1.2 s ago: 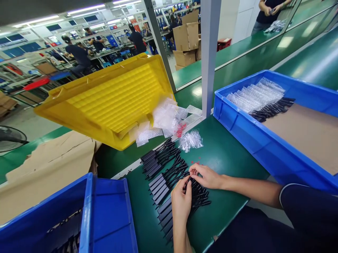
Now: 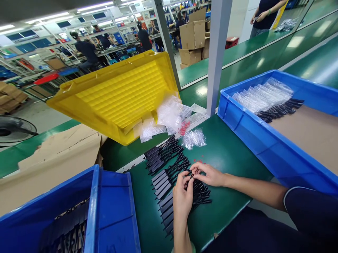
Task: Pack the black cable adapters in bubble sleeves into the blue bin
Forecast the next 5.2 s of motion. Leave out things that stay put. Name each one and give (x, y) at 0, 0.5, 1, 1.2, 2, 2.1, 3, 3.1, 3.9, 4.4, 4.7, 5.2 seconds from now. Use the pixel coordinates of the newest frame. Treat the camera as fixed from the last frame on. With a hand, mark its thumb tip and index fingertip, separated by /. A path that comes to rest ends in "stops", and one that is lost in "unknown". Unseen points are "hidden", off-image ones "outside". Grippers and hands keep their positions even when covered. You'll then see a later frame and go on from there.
left hand: (192, 178)/(189, 173) (193, 182)/(189, 172) (188, 179)/(190, 179) (194, 180)/(195, 177) (196, 176)/(195, 179) (194, 176)/(194, 176) (194, 177)/(194, 173) (194, 177)/(194, 173) (192, 178)/(189, 170) (203, 192)/(203, 190) (207, 198)/(204, 194) (198, 188)/(202, 188)
right hand: (194, 176)/(191, 172) (196, 186)/(191, 183) (201, 155)/(201, 156) (202, 157)/(201, 157) (203, 155)/(203, 159) (200, 159)/(200, 162) (195, 172)/(194, 175) (195, 173)/(194, 175) (201, 157)/(201, 159) (204, 163)/(205, 165) (200, 158)/(201, 161) (197, 165)/(196, 168)

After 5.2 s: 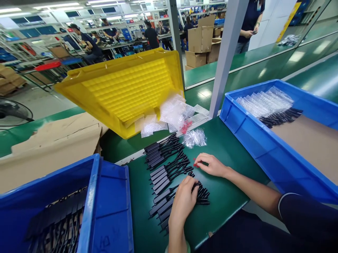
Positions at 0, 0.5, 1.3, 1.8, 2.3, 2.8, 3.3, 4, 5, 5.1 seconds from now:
black cable adapter: hidden hidden hidden hidden (176, 204) (173, 201) (173, 198) (174, 198) hidden hidden
left hand: (196, 186)/(200, 186) (193, 179)/(195, 173) (191, 178)/(192, 176) (204, 202)/(206, 198) (196, 186)/(197, 185) (191, 182)/(193, 176) (191, 183)/(192, 180) (193, 183)/(193, 184) (205, 198)/(205, 196) (207, 207)/(207, 201)
right hand: (197, 163)/(195, 166) (195, 173)/(193, 173) (199, 157)/(199, 158) (200, 156)/(200, 160) (196, 174)/(194, 176) (193, 177)/(191, 181) (194, 178)/(190, 179) (209, 168)/(210, 169) (201, 170)/(198, 172) (202, 170)/(199, 172)

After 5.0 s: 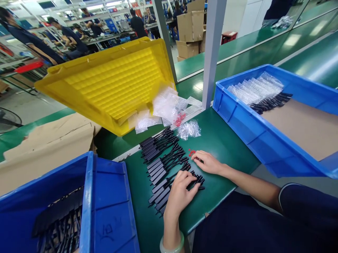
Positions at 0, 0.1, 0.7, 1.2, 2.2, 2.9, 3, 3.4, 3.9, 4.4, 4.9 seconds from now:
left hand: (199, 184)/(199, 182) (202, 192)/(202, 187) (190, 176)/(190, 173) (189, 176)/(192, 172) (192, 179)/(194, 181) (199, 185)/(200, 183) (200, 185)/(202, 186) (200, 185)/(203, 185) (200, 182)/(203, 173) (199, 180)/(201, 177) (201, 181)/(199, 184)
right hand: (195, 159)/(192, 162) (196, 159)/(193, 161) (191, 168)/(189, 169) (192, 172)/(189, 172) (188, 148)/(189, 151) (197, 165)/(197, 168) (200, 167)/(199, 169) (203, 170)/(202, 172) (201, 172)/(200, 174) (200, 175)/(200, 178) (199, 160)/(198, 162)

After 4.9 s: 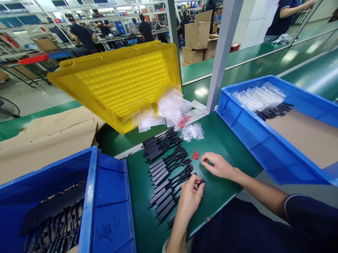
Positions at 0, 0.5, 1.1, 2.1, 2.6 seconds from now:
left hand: (204, 184)/(201, 186) (200, 182)/(202, 180) (186, 165)/(187, 162) (185, 162)/(186, 159) (186, 162)/(187, 160)
right hand: (202, 162)/(202, 165) (193, 148)/(193, 151) (190, 151)/(188, 153) (188, 154)/(186, 157) (187, 158)/(184, 159)

